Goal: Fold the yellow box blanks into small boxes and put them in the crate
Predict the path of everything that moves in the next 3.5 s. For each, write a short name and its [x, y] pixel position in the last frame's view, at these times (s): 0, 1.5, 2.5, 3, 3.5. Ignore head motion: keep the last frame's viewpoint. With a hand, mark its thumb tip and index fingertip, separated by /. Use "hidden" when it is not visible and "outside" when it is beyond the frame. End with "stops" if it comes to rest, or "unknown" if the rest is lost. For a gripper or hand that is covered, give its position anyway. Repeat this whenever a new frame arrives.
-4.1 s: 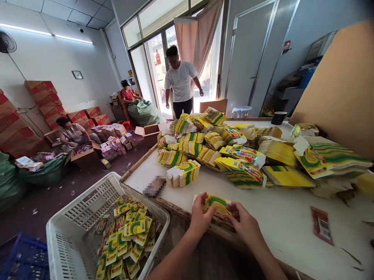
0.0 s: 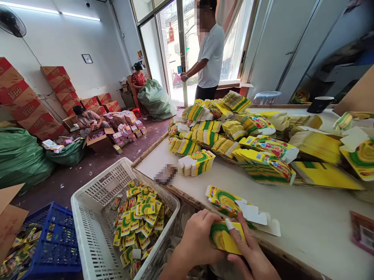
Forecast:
yellow box blank with green swirl: [227, 236] [226, 198] [249, 202] [215, 214] [210, 214]
left hand: [232, 257]/[224, 225] [228, 231]/[223, 211] [221, 198]/[218, 194] [202, 201]/[218, 205] [195, 199]/[212, 202]
right hand: [234, 251]/[228, 228] [240, 212]/[236, 205] [262, 215]/[264, 214] [225, 238]/[227, 229] unknown

